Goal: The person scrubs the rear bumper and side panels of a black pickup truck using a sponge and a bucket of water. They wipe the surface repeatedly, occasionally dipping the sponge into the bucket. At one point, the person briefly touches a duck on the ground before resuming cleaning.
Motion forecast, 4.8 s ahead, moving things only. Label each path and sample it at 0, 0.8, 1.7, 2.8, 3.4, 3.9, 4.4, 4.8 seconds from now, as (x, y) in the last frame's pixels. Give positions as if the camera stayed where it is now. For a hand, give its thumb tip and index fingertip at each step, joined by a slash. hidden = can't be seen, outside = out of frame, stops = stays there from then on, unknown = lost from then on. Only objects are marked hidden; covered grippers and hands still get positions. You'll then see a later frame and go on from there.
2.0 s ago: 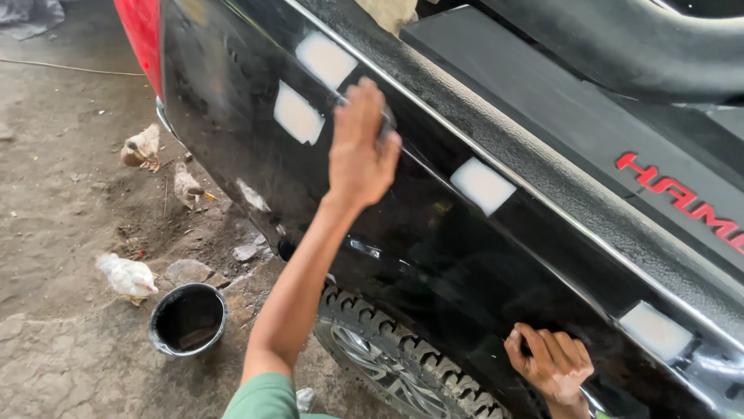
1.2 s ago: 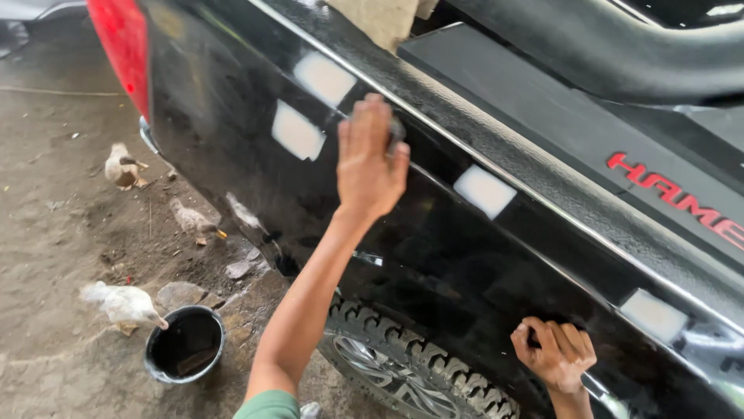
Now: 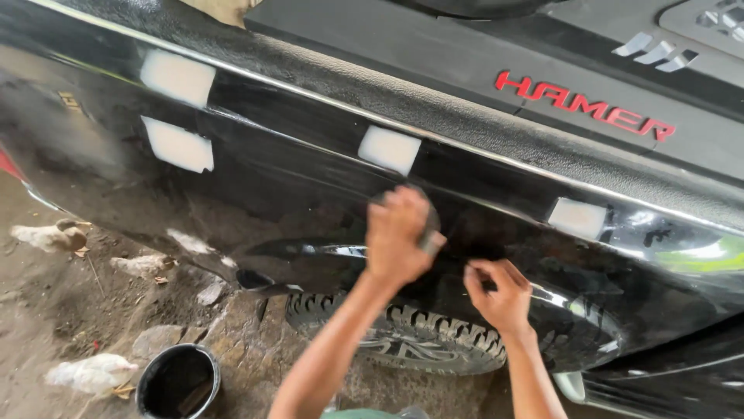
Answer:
gray sanding sponge: (418, 219) (434, 302) (446, 199) (458, 183) (380, 152) (477, 178) (449, 178) (430, 210)
left hand: (426, 222)/(390, 183) (430, 304)/(441, 300) (259, 177)/(249, 151) (255, 178)/(250, 149) stops
right hand: (471, 265)/(475, 262) (431, 310)/(451, 282) (441, 229)/(457, 176) (449, 182)/(454, 173) (382, 153)/(378, 127) (468, 169)/(463, 154) (453, 183)/(445, 149) (441, 230)/(447, 183)

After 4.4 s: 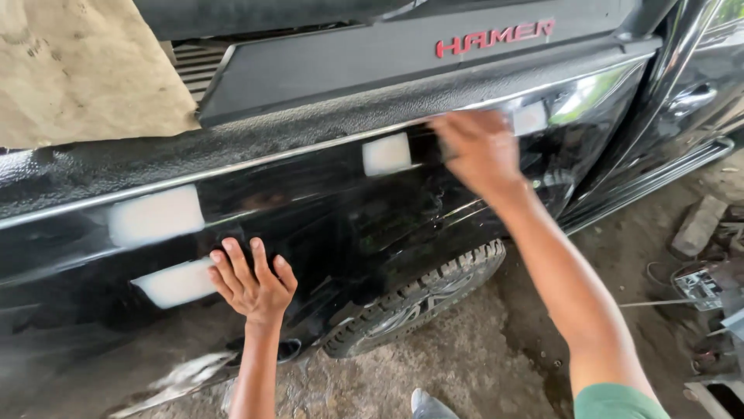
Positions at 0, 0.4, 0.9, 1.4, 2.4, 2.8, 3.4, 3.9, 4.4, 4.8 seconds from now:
gray sanding sponge: (451, 142) (444, 176) (488, 168) (444, 210) (367, 282) (414, 268) (486, 229) (444, 246) (501, 214) (511, 214)
right hand: (454, 145)/(436, 122) (460, 186)/(447, 147) (474, 196)/(474, 148) (449, 249)/(453, 201) (383, 302)/(360, 269) (421, 283)/(430, 240) (468, 240)/(502, 203) (454, 270)/(487, 216) (474, 229)/(512, 209) (485, 224)/(518, 215)

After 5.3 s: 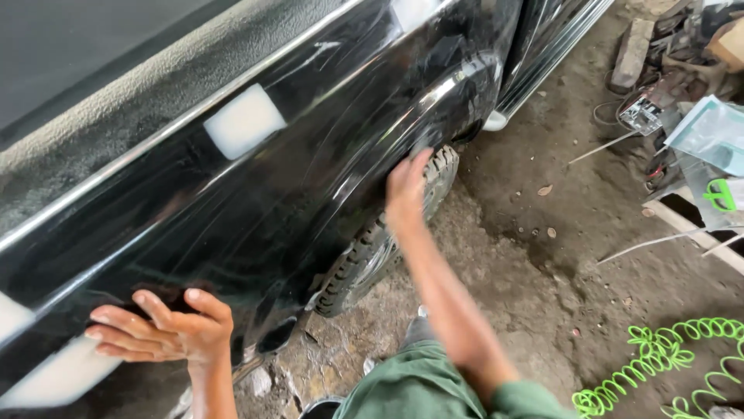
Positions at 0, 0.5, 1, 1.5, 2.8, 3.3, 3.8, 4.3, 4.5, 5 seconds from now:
gray sanding sponge: (416, 154) (366, 189) (419, 124) (434, 134) (394, 193) (431, 166) (452, 152) (366, 238) (368, 221) (342, 227)
left hand: (188, 293)/(133, 290) (187, 292)/(130, 291) (189, 295)/(134, 292) (192, 298)/(135, 297) (188, 298)/(133, 293) (188, 299)/(135, 297) (188, 308)/(136, 307) (232, 323)/(189, 325) (280, 379)/(261, 371) outside
right hand: (413, 157)/(416, 147) (357, 193)/(388, 160) (391, 152)/(425, 120) (410, 148)/(439, 129) (395, 188)/(421, 171) (428, 167)/(423, 166) (447, 152)/(444, 151) (378, 222)/(379, 222) (351, 233)/(358, 229) (334, 238)/(337, 237)

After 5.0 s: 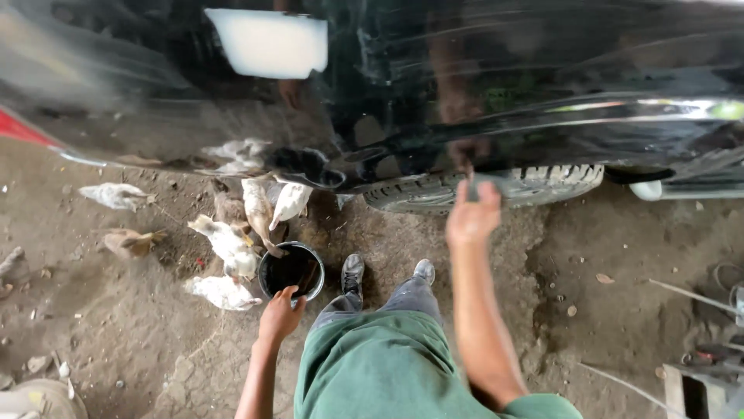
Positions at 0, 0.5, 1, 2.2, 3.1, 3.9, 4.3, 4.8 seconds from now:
gray sanding sponge: (479, 185) (399, 190) (365, 199) (410, 195) (403, 198) (427, 195) (418, 200) (402, 210)
left hand: (306, 296)/(297, 284) (313, 297)/(303, 288) (314, 291)/(308, 283) (396, 192)/(400, 189) (393, 196)/(395, 190) (403, 197)/(405, 192) (408, 201)/(412, 197) (394, 211)/(398, 206)
right hand: (464, 186)/(465, 188) (398, 194)/(396, 187) (361, 200)/(365, 193) (522, 117)/(521, 100) (419, 249)/(443, 247) (642, 144)/(593, 140) (707, 110)/(725, 103) (705, 121)/(721, 108)

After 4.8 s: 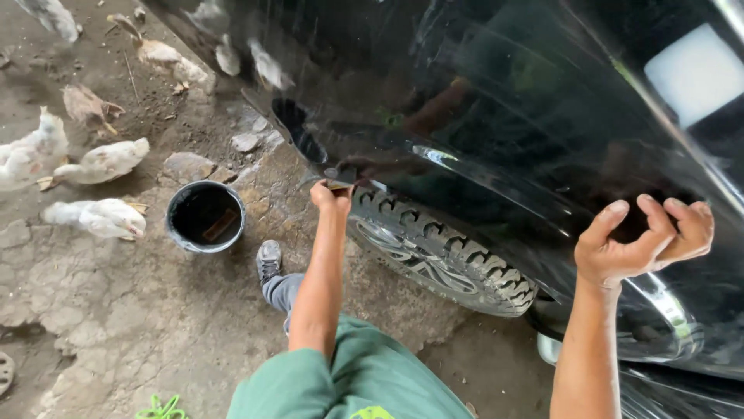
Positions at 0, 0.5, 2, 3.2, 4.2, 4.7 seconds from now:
gray sanding sponge: (339, 180) (327, 174) (359, 244) (405, 295) (451, 245) (560, 260)
left hand: (332, 176)/(338, 173) (349, 178)/(336, 172) (357, 244)/(348, 217) (396, 294)/(413, 272) unknown
right hand: (619, 208)/(638, 203) (616, 217)/(635, 216) (737, 379)/(685, 353) (414, 298)/(417, 270) (441, 264)/(471, 239) (536, 269)/(590, 253)

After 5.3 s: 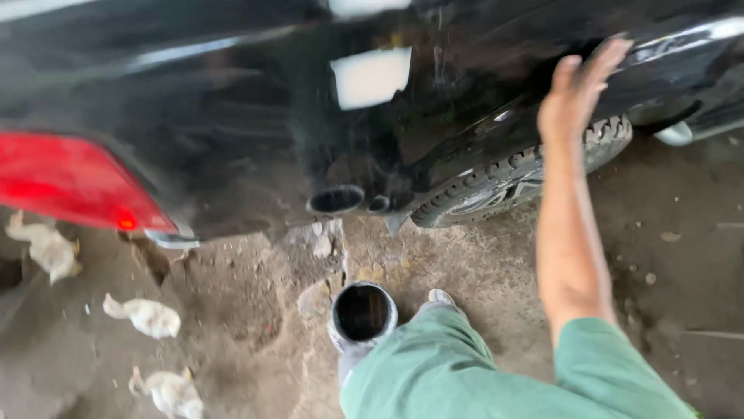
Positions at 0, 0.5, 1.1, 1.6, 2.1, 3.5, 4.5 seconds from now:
gray sanding sponge: hidden hidden hidden (432, 91) (526, 41) (372, 162) hidden
left hand: (257, 349)/(234, 336) (193, 160)/(167, 140) (212, 155)/(181, 130) (200, 150)/(168, 122) (196, 149)/(164, 119) (203, 151)/(168, 116) (196, 151)/(159, 123)
right hand: (570, 64)/(619, 47) (474, 95)/(518, 85) (346, 154)/(386, 131) (399, 112)/(440, 90) (477, 57)/(531, 40) (363, 158)/(405, 142) (378, 133)/(422, 104)

